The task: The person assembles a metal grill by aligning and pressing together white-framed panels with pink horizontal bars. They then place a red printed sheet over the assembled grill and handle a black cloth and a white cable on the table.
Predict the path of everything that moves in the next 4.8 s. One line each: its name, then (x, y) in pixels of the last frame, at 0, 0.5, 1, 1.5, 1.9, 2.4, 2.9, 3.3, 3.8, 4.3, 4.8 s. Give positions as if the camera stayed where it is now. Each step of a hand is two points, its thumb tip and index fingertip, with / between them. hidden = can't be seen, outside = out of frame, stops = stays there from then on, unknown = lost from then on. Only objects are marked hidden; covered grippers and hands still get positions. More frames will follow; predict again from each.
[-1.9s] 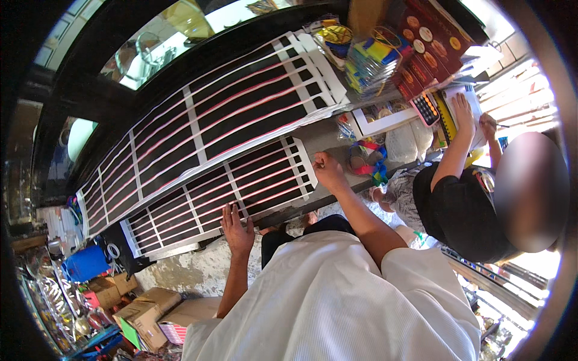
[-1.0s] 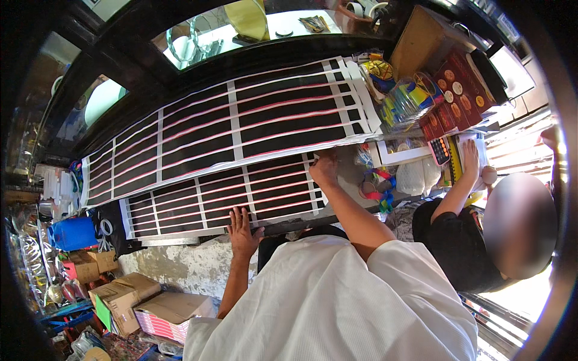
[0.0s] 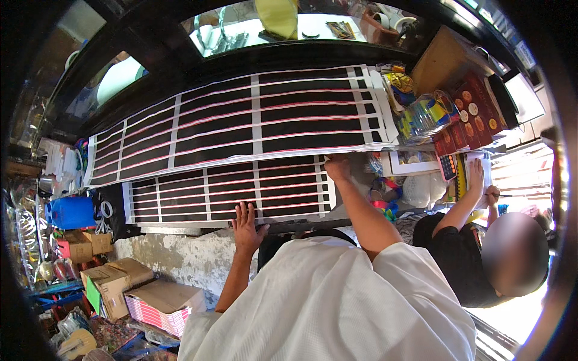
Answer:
right hand: (329, 162)/(325, 155) (325, 162)/(327, 152) (324, 186)/(332, 181) (325, 206)/(331, 201) (326, 206)/(331, 198) (327, 206)/(334, 199) (331, 201)/(332, 200) (331, 202)/(332, 199) (329, 201)/(330, 197) (325, 176)/(330, 162) (316, 160)/(318, 148)

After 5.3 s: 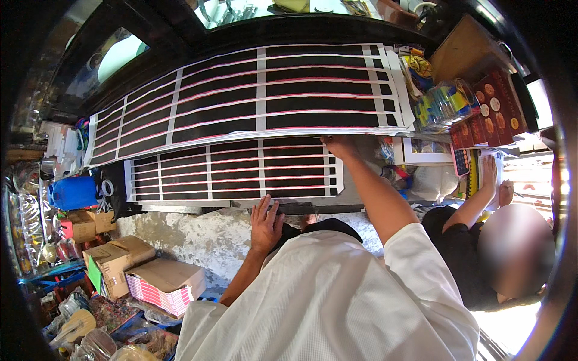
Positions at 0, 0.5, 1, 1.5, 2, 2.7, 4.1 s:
left hand: (282, 217)/(278, 202) (245, 205)/(237, 191) (235, 203)/(218, 175) stops
right hand: (319, 140)/(325, 127) (338, 175)/(338, 173) (308, 189)/(306, 190) (303, 184)/(305, 181) (324, 182)/(319, 178) (347, 170)/(352, 168) (324, 163)/(335, 176)

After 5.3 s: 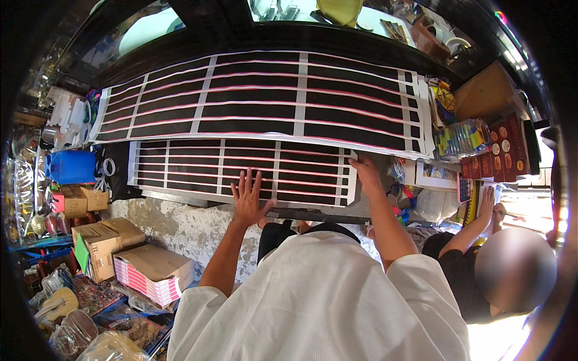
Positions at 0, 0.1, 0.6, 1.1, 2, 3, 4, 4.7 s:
black striped sheet with white tape bands: (238, 169) (236, 169) (234, 168) (234, 169) (238, 169) (240, 168) (243, 168) (250, 165)
left hand: (274, 199)/(259, 171) (274, 184)/(262, 158) (273, 153)/(268, 143) (272, 154)/(268, 138) (266, 193)/(267, 177) (270, 198)/(275, 182) unknown
right hand: (351, 158)/(352, 158) (350, 158)/(353, 157) (350, 165)/(351, 164) (351, 165)/(351, 164) (346, 184)/(348, 183) (346, 172)/(344, 171) (364, 193)/(367, 193) (368, 188)/(369, 190)

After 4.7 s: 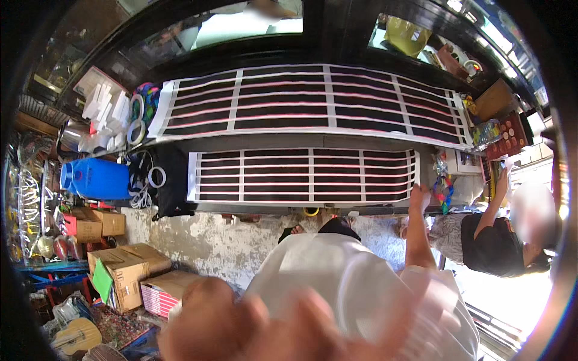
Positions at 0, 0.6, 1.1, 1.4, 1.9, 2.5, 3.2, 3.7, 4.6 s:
black striped sheet with white tape bands: (309, 176) (315, 182) (318, 185) (330, 191) (387, 237) (351, 106) (324, 98) stops
left hand: (295, 358)/(335, 343) (198, 196)/(192, 200) (203, 186)/(200, 189) (214, 187)/(215, 190) (245, 206)/(249, 214) (97, 118)/(105, 109) (160, 119)/(164, 112) (210, 109)/(191, 93) (268, 133)/(258, 102)
right hand: (414, 185)/(414, 187) (430, 188)/(429, 189) (433, 190)/(433, 188) (452, 192)/(450, 193) (540, 179)/(542, 178) (530, 129)/(526, 125) (463, 131)/(462, 127) (432, 113)/(439, 99) (396, 134)/(397, 110)

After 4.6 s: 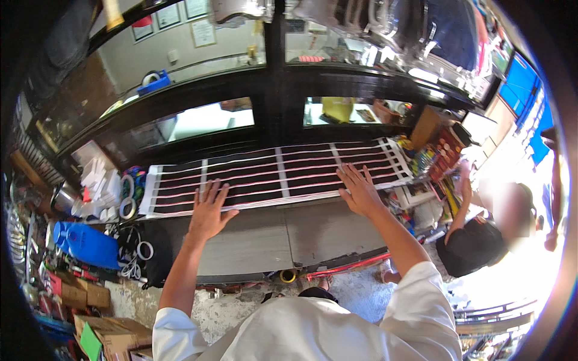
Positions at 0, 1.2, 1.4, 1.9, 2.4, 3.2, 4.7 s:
left hand: (236, 210)/(226, 186) (283, 176)/(267, 157) (279, 173)/(261, 155) (232, 172)/(216, 158) (222, 171)/(209, 160) (213, 183)/(195, 166) outside
right hand: (339, 191)/(337, 172) (292, 176)/(293, 155) (298, 171)/(298, 150) (319, 159)/(321, 141) (331, 151)/(338, 138) (288, 200)/(295, 184) (291, 310)/(291, 306)

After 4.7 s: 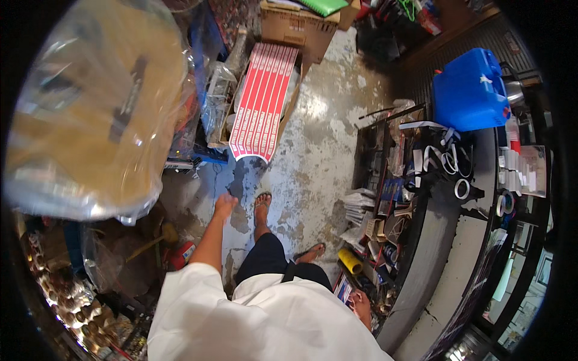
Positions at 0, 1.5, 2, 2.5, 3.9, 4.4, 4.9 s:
red printed sheet with white lettering: (263, 99) (257, 112) (260, 97) (259, 98) (386, 193) (391, 275) (385, 293)
left hand: (237, 199)/(229, 194) (222, 170)/(224, 173) (210, 175)/(210, 182) (222, 144)/(231, 145) unknown
right hand: (351, 295)/(351, 291) (246, 183)/(243, 175) (241, 146)/(243, 136) (237, 173)/(237, 159) (374, 294)/(367, 283) outside/(362, 353) outside

